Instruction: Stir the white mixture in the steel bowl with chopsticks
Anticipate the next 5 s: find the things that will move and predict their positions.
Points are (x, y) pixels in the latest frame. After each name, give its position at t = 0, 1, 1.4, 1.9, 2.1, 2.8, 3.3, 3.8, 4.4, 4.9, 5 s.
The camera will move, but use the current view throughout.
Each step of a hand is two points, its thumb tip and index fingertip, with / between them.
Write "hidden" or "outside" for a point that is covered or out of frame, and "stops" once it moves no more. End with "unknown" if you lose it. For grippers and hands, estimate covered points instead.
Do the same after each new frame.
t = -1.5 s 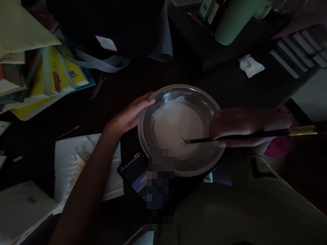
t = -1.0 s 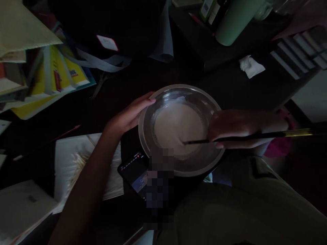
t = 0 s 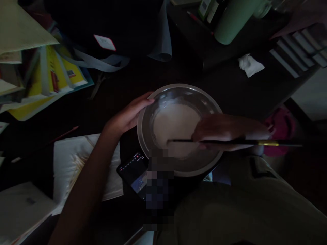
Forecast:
black chopsticks with gold bands: (227, 142) (222, 133) (229, 139) (224, 136) (243, 136) (230, 121) (232, 126) (229, 126) (246, 135) (234, 139) (230, 133)
right hand: (205, 145)/(197, 142) (200, 135)/(193, 130) (206, 143)/(198, 140) (201, 137)/(195, 134) (211, 144)/(205, 142) (202, 130)/(197, 125) (208, 132)/(202, 129) (206, 132)/(199, 129) (213, 142)/(207, 141) (210, 145)/(204, 144) (206, 139)/(200, 136)

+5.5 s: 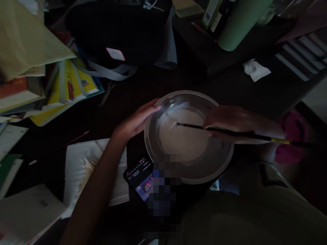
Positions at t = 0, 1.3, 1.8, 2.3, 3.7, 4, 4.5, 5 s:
black chopsticks with gold bands: (239, 134) (238, 135) (235, 135) (244, 136) (244, 137) (235, 146) (228, 136) (232, 131)
left hand: (163, 106)/(169, 102) (162, 107)/(168, 102) (163, 107)/(168, 102) (162, 107)/(168, 102) (163, 107)/(169, 103) (161, 106)/(163, 102) (161, 104)/(161, 108) (160, 105)/(160, 108)
right hand: (211, 137)/(204, 133) (209, 137)/(201, 133) (211, 138)/(200, 131) (215, 135)/(206, 132) (215, 134)/(206, 130) (215, 154)/(204, 150) (218, 146)/(208, 141) (217, 140)/(208, 136)

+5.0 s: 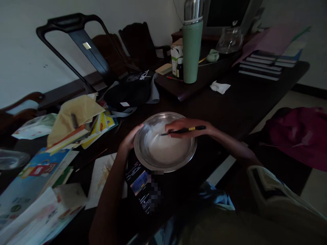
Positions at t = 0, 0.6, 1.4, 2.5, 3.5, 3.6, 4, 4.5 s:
black chopsticks with gold bands: (182, 131) (194, 123) (186, 129) (194, 123) (180, 140) (183, 138) (199, 124) (181, 133)
right hand: (170, 137)/(171, 137) (180, 134)/(184, 136) (172, 134)/(175, 136) (177, 129)/(180, 131) (171, 146)/(171, 148) (166, 142)/(166, 144) (179, 132)/(184, 133) (166, 136)/(166, 137)

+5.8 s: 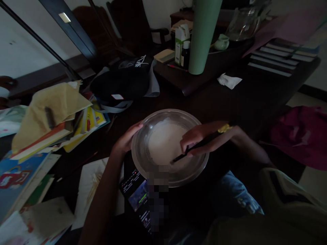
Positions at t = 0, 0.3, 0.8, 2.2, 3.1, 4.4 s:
black chopsticks with gold bands: (200, 144) (199, 132) (197, 147) (194, 145) (202, 130) (192, 145)
right hand: (189, 154)/(189, 156) (179, 135)/(177, 138) (183, 156)/(180, 159) (179, 154)/(178, 155) (181, 133)/(181, 135) (175, 152)/(170, 151)

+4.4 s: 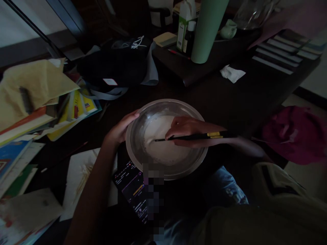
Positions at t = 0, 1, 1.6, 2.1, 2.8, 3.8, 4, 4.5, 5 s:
black chopsticks with gold bands: (191, 137) (225, 114) (224, 111) (213, 114) (226, 112) (194, 131) (220, 118) (218, 114) (205, 120)
right hand: (173, 144)/(167, 144) (192, 129)/(191, 131) (191, 126)/(190, 128) (187, 121)/(185, 122) (192, 127)/(193, 129) (176, 135)/(172, 135) (190, 128)/(189, 130) (189, 124)/(187, 125) (183, 123)/(179, 124)

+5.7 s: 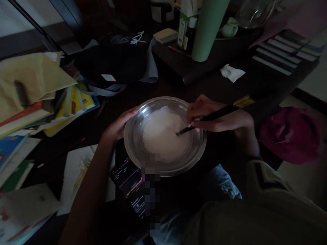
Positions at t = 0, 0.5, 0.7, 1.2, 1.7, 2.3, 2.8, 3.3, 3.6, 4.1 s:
black chopsticks with gold bands: (220, 114) (208, 119) (220, 119) (207, 122) (195, 127) (198, 126) (191, 134) (199, 131) (203, 120) (193, 127)
right hand: (188, 127)/(188, 130) (184, 121)/(179, 122) (189, 134)/(189, 136) (183, 121)/(179, 122) (175, 128)/(170, 128) (177, 130)/(171, 129) (175, 141)/(168, 140) (181, 140)/(176, 141) (183, 122)/(178, 122) (174, 135)/(169, 135)

